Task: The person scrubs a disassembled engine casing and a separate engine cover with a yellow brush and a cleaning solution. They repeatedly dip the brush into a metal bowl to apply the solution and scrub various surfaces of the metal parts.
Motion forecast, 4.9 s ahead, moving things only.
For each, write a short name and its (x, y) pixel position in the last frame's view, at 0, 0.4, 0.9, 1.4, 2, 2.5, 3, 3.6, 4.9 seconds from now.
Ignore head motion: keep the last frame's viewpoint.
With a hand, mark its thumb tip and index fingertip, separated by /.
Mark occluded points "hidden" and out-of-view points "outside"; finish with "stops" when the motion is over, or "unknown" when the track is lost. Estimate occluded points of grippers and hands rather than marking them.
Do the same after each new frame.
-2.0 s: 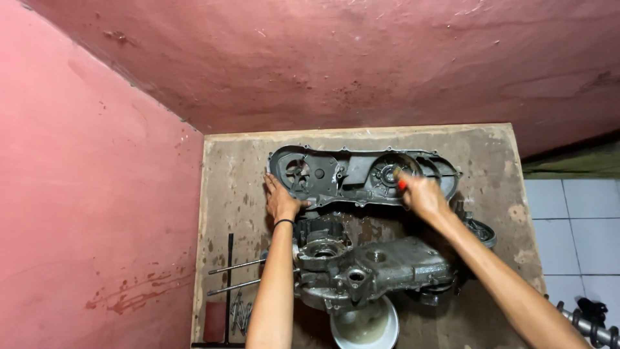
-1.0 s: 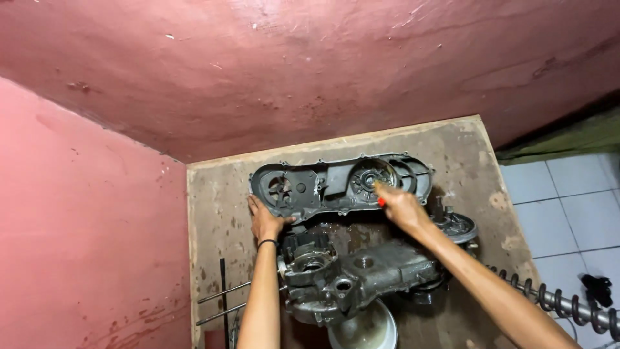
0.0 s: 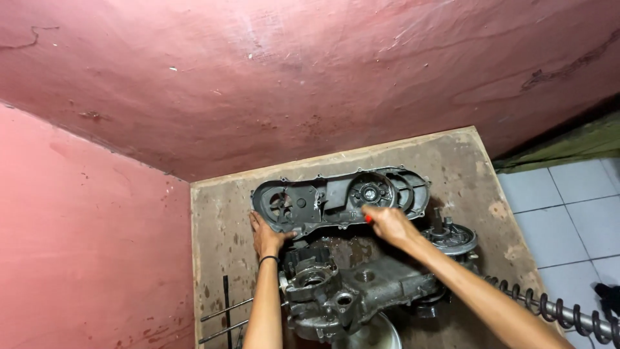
yellow brush with red-tipped handle: (367, 212) (352, 210) (354, 205) (358, 192) (392, 195) (360, 205) (376, 199) (386, 232) (381, 340)
left hand: (296, 235)/(249, 210) (296, 235)/(248, 210) (295, 234)/(249, 209) (294, 234)/(247, 210) (294, 236)/(247, 212) (293, 235)/(247, 211) (295, 236)/(247, 211) (297, 237)/(250, 212) (291, 249)/(275, 240)
right hand: (382, 222)/(359, 211) (370, 218)/(351, 209) (366, 220)/(349, 207) (369, 207)/(352, 195) (397, 204)/(400, 196) (369, 216)/(367, 207) (383, 211)/(382, 200) (417, 250)/(403, 244) outside/(382, 348)

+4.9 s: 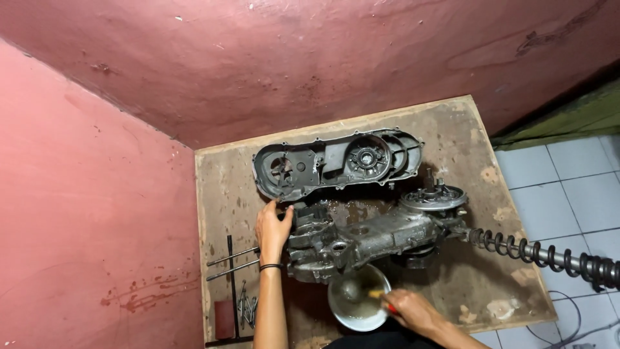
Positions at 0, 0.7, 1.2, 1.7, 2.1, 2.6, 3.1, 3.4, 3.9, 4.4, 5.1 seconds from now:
yellow brush with red-tipped handle: (376, 296) (375, 290) (404, 175) (331, 175) (345, 148) (331, 171) (367, 149) (356, 166) (373, 157) (358, 156) (339, 174)
left hand: (291, 207)/(276, 199) (297, 203)/(285, 196) (324, 168)/(308, 148) (319, 183)/(305, 140) (315, 178)/(306, 139) (318, 191)/(307, 139) stops
right hand: (391, 313)/(377, 302) (389, 307)/(382, 297) (420, 176)/(416, 170) (341, 186)/(334, 171) (356, 145)/(356, 146) (338, 185)/(333, 172) (369, 161)/(370, 147) (360, 171)/(363, 168) (370, 162)/(372, 158) (356, 138)/(366, 147) (351, 179)/(341, 170)

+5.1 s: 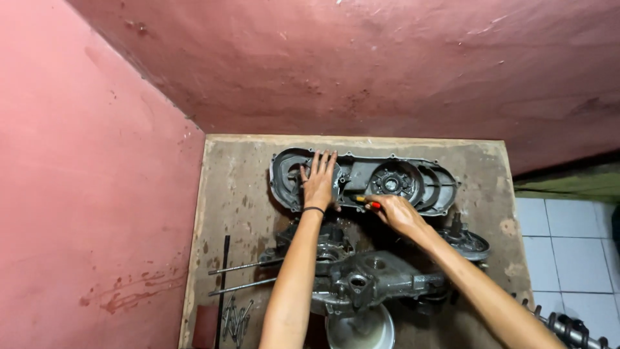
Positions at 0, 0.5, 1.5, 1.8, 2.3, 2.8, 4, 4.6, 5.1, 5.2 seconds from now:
yellow brush with red-tipped handle: (363, 201) (365, 195) (397, 200) (395, 185) (382, 194) (382, 201) (397, 202) (397, 189) (395, 193) (388, 202)
right hand: (376, 210)/(367, 197) (370, 200)/(365, 192) (398, 202)/(398, 198) (403, 198)/(394, 187) (395, 208)/(382, 196) (392, 210)/(381, 201) (398, 203)/(400, 200) (401, 199)/(404, 201) (399, 204)/(401, 198) (395, 213)/(396, 207)

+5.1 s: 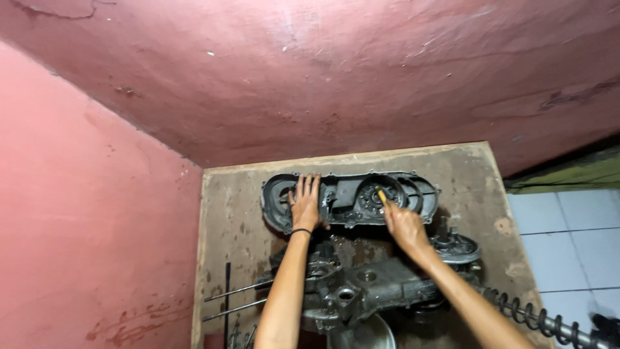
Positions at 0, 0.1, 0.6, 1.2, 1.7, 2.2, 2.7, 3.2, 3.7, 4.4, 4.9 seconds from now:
yellow brush with red-tipped handle: (383, 198) (378, 208) (379, 207) (379, 211) (366, 216) (373, 198) (384, 192) (385, 216) (427, 188) (412, 187) (417, 210)
right hand: (388, 208)/(390, 202) (385, 218)/(387, 212) (386, 217)/(388, 215) (387, 216)/(386, 214) (368, 223)/(366, 211) (377, 206)/(373, 197) (388, 202)/(382, 192) (396, 224)/(382, 214) (434, 194)/(434, 188) (412, 190)/(412, 185) (417, 215)/(418, 212)

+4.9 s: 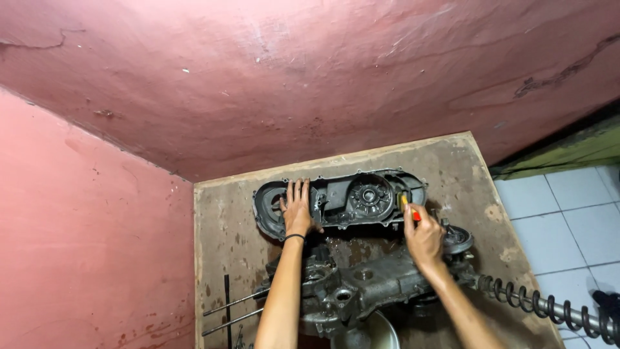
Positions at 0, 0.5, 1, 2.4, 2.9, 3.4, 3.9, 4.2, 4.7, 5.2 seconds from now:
yellow brush with red-tipped handle: (406, 205) (418, 188) (412, 205) (369, 346) (365, 344) outside (431, 310) (445, 204) (431, 198) (429, 204)
right hand: (406, 210)/(407, 207) (430, 188)/(431, 185) (419, 208)/(421, 203) outside/(368, 343) outside (378, 346)/(376, 346) (460, 313)/(454, 310) (460, 207)/(458, 204) (439, 193)/(441, 195) (429, 198)/(430, 202)

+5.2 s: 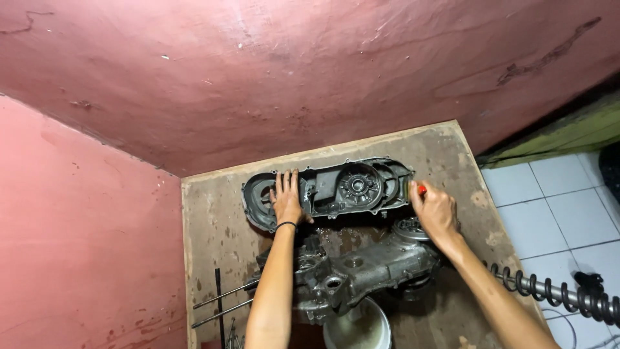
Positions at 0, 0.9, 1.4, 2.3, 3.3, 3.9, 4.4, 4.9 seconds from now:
yellow brush with red-tipped handle: (415, 189) (419, 171) (407, 181) (396, 196) (385, 165) (314, 185) (349, 175) (325, 210)
left hand: (312, 223)/(295, 169) (310, 223)/(294, 169) (311, 224)/(295, 169) (310, 223)/(295, 170) (310, 225)/(295, 172) (309, 223)/(294, 172) (310, 227)/(289, 174) (289, 233)/(271, 179)
right hand: (414, 183)/(416, 188) (427, 173)/(426, 170) (412, 197)/(410, 185) (398, 203)/(397, 196) (391, 166)/(393, 164) (317, 197)/(315, 186) (352, 177)/(351, 173) (329, 216)/(325, 208)

